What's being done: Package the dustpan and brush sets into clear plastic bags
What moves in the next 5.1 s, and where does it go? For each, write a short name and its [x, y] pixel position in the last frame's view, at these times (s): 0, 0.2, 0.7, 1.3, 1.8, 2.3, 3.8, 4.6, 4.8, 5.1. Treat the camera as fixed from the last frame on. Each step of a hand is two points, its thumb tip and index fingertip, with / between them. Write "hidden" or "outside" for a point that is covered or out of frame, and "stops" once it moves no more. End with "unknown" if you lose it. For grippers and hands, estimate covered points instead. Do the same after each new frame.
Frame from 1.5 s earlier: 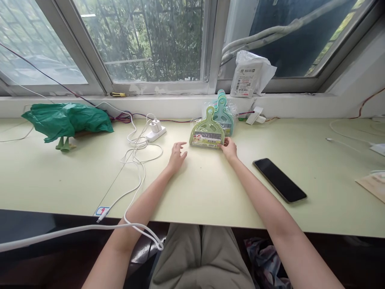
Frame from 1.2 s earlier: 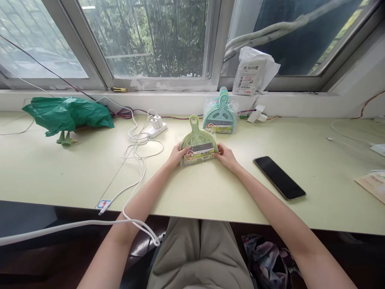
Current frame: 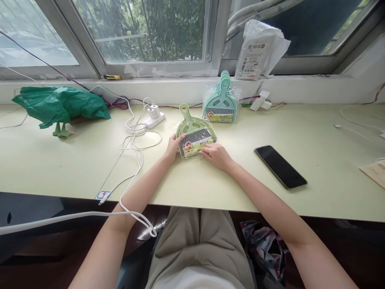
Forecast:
light green dustpan: [195, 136] [194, 134] [202, 131] [202, 137] [199, 142] [201, 141] [202, 145] [202, 161] stops
green hand brush with grey bristles: [194, 133] [192, 131] [200, 129] [199, 135] [196, 141] [198, 140] [201, 145] [205, 160] stops
colorful paper label card: [197, 147] [199, 144] [212, 138] [213, 141] [210, 144] [212, 143] [257, 140] [266, 143] stops
clear plastic bag: [194, 136] [194, 135] [201, 132] [200, 135] [194, 139] [180, 134] [148, 142] stops
left hand: [187, 134]/[185, 134] [184, 133]/[182, 133] [190, 139]/[193, 136] [178, 128]/[182, 132] [180, 129]/[179, 128] [165, 127]/[166, 129] [192, 138]/[194, 140] [200, 144]/[199, 152] [201, 145]/[201, 153] [201, 145]/[203, 151]
right hand: [200, 151]/[202, 156] [202, 147]/[203, 154] [212, 138]/[215, 136] [211, 140]/[215, 133] [210, 143]/[211, 133] [211, 141]/[213, 134] [259, 135]/[248, 131] [206, 144]/[208, 150] [207, 145]/[208, 152] [209, 143]/[209, 151]

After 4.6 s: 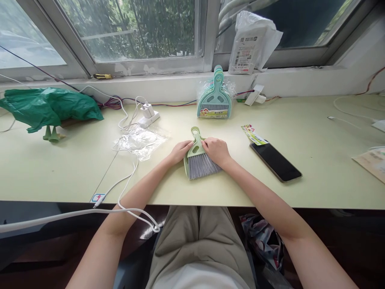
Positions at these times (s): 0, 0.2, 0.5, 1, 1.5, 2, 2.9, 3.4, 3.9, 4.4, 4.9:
light green dustpan: [197, 159] [196, 160] [195, 159] [193, 154] [185, 151] [184, 152] [185, 152] [191, 151] [214, 151] [216, 150] [213, 152]
green hand brush with grey bristles: [200, 157] [200, 158] [202, 155] [226, 145] [222, 150] [224, 149] [224, 152] [219, 147] [213, 153] stops
left hand: [195, 142]/[194, 150] [195, 142]/[196, 150] [196, 142]/[198, 148] [183, 139]/[185, 143] [176, 137]/[178, 139] [167, 130]/[171, 133] [177, 138]/[176, 140] [178, 140]/[174, 145] [198, 151]/[198, 152] [199, 156]/[203, 157] [189, 148]/[195, 147]
right hand: [201, 142]/[204, 147] [202, 142]/[204, 149] [204, 140]/[204, 148] [226, 127]/[228, 138] [222, 135]/[224, 141] [243, 121]/[235, 131] [218, 145]/[221, 144] [215, 138]/[218, 138] [206, 145]/[209, 144] [208, 144]/[210, 144] [203, 149]/[205, 148]

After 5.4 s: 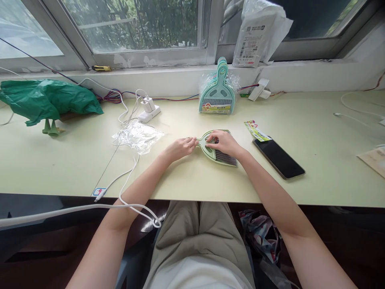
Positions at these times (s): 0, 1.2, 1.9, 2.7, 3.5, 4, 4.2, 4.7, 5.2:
light green dustpan: [217, 148] [215, 146] [214, 143] [191, 127] [190, 129] [190, 129] [190, 129] [197, 132] [199, 136]
green hand brush with grey bristles: [217, 149] [216, 147] [213, 143] [190, 127] [189, 129] [189, 129] [189, 129] [195, 130] [199, 134]
colorful paper label card: [257, 131] [257, 131] [257, 131] [247, 127] [236, 134] [229, 137] [231, 136] [202, 141] [203, 145]
left hand: [191, 144]/[197, 143] [189, 140]/[194, 139] [207, 144]/[209, 138] [184, 132]/[180, 123] [181, 134]/[180, 126] [182, 133]/[180, 126] [182, 133]/[180, 126] [186, 128]/[189, 128] [193, 136]/[193, 131]
right hand: [206, 146]/[207, 144] [206, 143]/[208, 141] [208, 136]/[211, 135] [245, 132]/[244, 131] [240, 137]/[241, 133] [235, 138]/[234, 133] [236, 136]/[235, 130] [212, 135]/[211, 134] [209, 139]/[208, 138]

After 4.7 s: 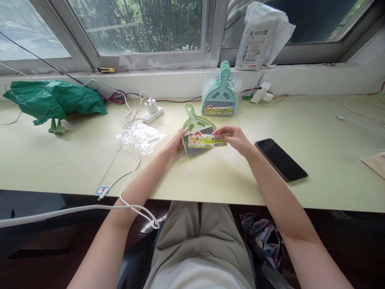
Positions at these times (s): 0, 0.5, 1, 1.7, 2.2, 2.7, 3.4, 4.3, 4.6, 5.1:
left hand: [189, 129]/[192, 129] [196, 137]/[195, 132] [197, 144]/[197, 132] [196, 144]/[196, 131] [195, 142]/[194, 129] [192, 135]/[188, 123] [194, 136]/[189, 124] stops
right hand: [214, 136]/[214, 135] [211, 140]/[210, 140] [210, 140]/[208, 141] [212, 137]/[209, 138] [222, 127]/[218, 126] [212, 130]/[206, 132] [208, 136]/[205, 136] stops

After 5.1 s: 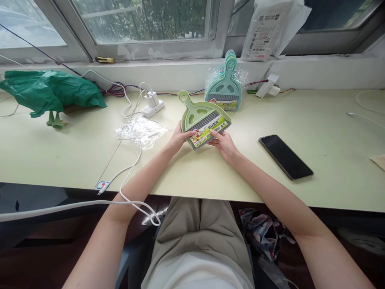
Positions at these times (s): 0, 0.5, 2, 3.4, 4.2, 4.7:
clear plastic bag: [141, 131] [141, 131] [141, 131] [141, 131] [168, 116] [162, 107]
left hand: [197, 132]/[192, 119] [198, 133]/[192, 121] [199, 133]/[192, 120] [175, 122]/[175, 120] [172, 131]/[175, 129] [167, 126]/[170, 115]

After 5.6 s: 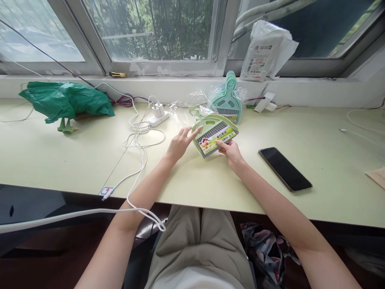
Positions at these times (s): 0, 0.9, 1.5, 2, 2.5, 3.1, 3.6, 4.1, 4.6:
clear plastic bag: [191, 116] [197, 116] [203, 121] [206, 123] [209, 125] [210, 127] [212, 128] [212, 130] [213, 132]
left hand: [184, 138]/[198, 127] [191, 130]/[195, 125] [198, 134]/[205, 137] [204, 143]/[209, 141] [208, 148]/[213, 147] [206, 145]/[209, 138] [206, 142]/[207, 136] [207, 143]/[208, 138] [207, 145]/[209, 140]

